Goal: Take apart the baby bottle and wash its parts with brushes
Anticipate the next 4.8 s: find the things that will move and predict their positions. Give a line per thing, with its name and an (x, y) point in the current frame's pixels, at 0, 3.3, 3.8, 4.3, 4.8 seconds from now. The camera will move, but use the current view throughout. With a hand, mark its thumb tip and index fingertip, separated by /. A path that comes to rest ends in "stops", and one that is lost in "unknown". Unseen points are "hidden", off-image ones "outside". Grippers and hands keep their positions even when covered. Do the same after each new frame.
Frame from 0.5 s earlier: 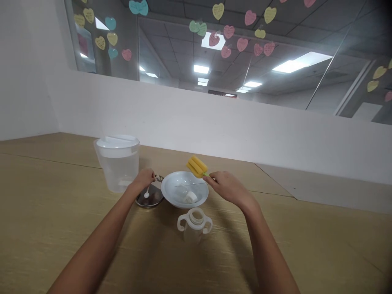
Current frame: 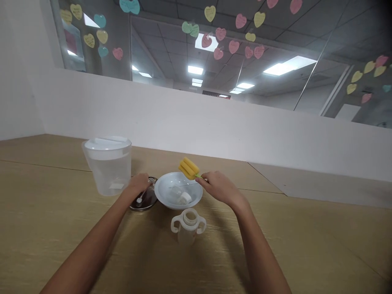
yellow sponge brush with green handle: (192, 171) (181, 174) (199, 167) (204, 165) (203, 166)
right hand: (197, 178)/(204, 191) (195, 197)/(197, 195) (209, 177)/(207, 176) (214, 175)/(213, 179) (214, 176)/(213, 180)

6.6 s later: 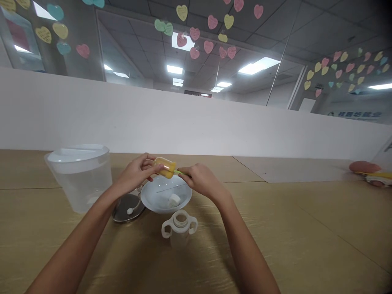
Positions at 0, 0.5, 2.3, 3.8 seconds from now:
yellow sponge brush with green handle: (171, 169) (170, 169) (181, 163) (182, 166)
clear bottle cap: (161, 166) (154, 164) (133, 194) (133, 194)
left hand: (163, 165)/(159, 165) (163, 163)/(159, 155) unknown
right hand: (180, 176)/(180, 183) (180, 174)/(179, 182) (191, 170)/(193, 178) (191, 172)/(196, 182)

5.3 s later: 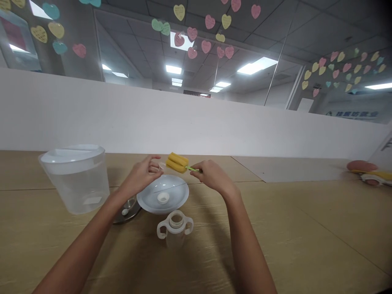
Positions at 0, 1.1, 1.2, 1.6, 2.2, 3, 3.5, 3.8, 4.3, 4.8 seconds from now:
yellow sponge brush with green handle: (183, 165) (173, 157) (173, 157) (175, 157) (178, 163) (178, 163) (177, 165) (179, 164) (179, 162) (176, 160)
clear silicone nipple: (162, 167) (153, 160) (152, 160) (155, 159) (160, 164) stops
left hand: (163, 171)/(161, 160) (162, 162)/(158, 159) (162, 162)/(158, 158) (160, 160)/(158, 156) (163, 161)/(164, 165) (166, 164)/(166, 169) (160, 158)/(163, 170) (167, 165)/(165, 164) (170, 165)/(165, 159) (161, 159)/(163, 161)
right hand: (192, 171)/(193, 179) (184, 165)/(183, 172) (184, 166)/(183, 173) (185, 166)/(184, 174) (188, 169)/(189, 177) (188, 170)/(189, 178) (187, 171)/(188, 178) (189, 171)/(190, 178) (187, 169)/(188, 178) (188, 167)/(187, 172)

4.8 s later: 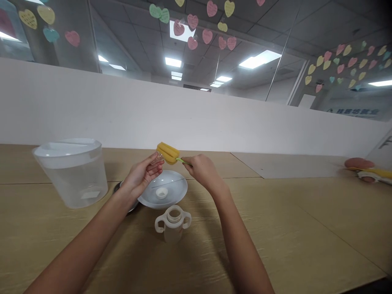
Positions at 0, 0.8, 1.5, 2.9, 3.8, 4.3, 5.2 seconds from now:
yellow sponge brush with green handle: (173, 156) (174, 156) (172, 155) (178, 155) (179, 155) (174, 166) (175, 163)
clear silicone nipple: (157, 159) (155, 159) (156, 159) (120, 192) (118, 200) (117, 204) (117, 204)
white screw collar ring: (162, 192) (162, 192) (162, 192) (162, 192) (161, 178) (156, 163) (146, 162)
left hand: (158, 155)/(160, 157) (156, 153)/(160, 159) (155, 154)/(158, 157) (121, 203)/(119, 197) (163, 183)/(163, 175) (158, 163)/(160, 161) (152, 169)/(155, 151)
right hand: (185, 163)/(185, 168) (185, 163)/(185, 169) (186, 162)/(184, 165) (190, 163)/(194, 171) (190, 163)/(192, 171) (188, 170)/(188, 176) (184, 170)/(190, 181)

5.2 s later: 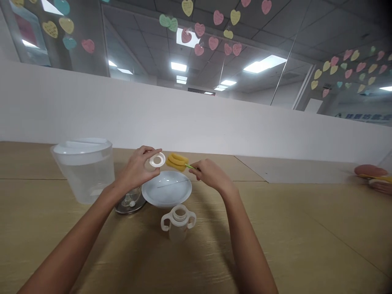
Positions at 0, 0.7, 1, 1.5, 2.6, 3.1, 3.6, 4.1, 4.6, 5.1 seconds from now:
yellow sponge brush with green handle: (182, 163) (176, 168) (174, 169) (173, 167) (183, 162) (183, 163) (184, 167) (180, 186) (181, 186) (183, 179)
baby bottle with white handles: (178, 223) (178, 223) (178, 223) (178, 223) (178, 223) (178, 223) (178, 223) (178, 223) (181, 222) (179, 204)
white screw collar ring: (157, 160) (163, 165) (166, 167) (165, 164) (136, 188) (139, 193) (137, 194) (138, 194) (138, 193) hidden
left hand: (160, 168)/(163, 151) (166, 162)/(168, 162) (170, 176)/(169, 164) (168, 170)/(169, 158) (134, 193)/(140, 185) (138, 199)/(140, 190) (138, 196)/(140, 187) (169, 220)/(176, 199) (177, 234)/(185, 219) (176, 213)/(184, 197)
right hand: (190, 170)/(196, 180) (186, 172)/(184, 178) (184, 175)/(189, 183) (184, 172)/(179, 174) (194, 168)/(193, 174) (194, 169)/(195, 177) (195, 175)/(193, 176) (195, 191)/(188, 185) (194, 190)/(189, 186) (195, 185)/(190, 180)

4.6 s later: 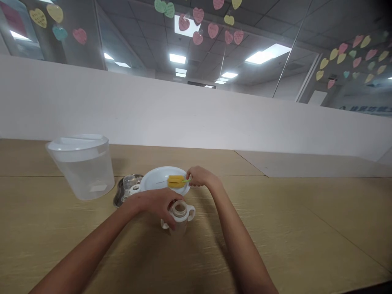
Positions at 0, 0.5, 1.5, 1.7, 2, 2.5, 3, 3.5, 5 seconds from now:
yellow sponge brush with green handle: (179, 181) (181, 174) (171, 169) (172, 168) (169, 166) (167, 165) (168, 160) (166, 157) (185, 162)
baby bottle with white handles: (178, 217) (176, 200) (154, 166) (161, 166) (152, 163) (152, 165) (153, 164) (150, 160) hidden
left hand: (174, 229)/(182, 214) (172, 209)/(181, 192) (158, 171)/(164, 159) (164, 173)/(170, 160) (158, 168)/(160, 156) (156, 169)/(161, 159) (160, 168)/(160, 157) (158, 164)/(158, 153) unknown
right hand: (192, 185)/(187, 181) (193, 180)/(188, 175) (179, 174)/(182, 182) (174, 171)/(177, 179) (178, 172)/(185, 176) (175, 167)/(180, 178) (177, 161)/(173, 163) (185, 154)/(183, 162) (202, 153)/(201, 159)

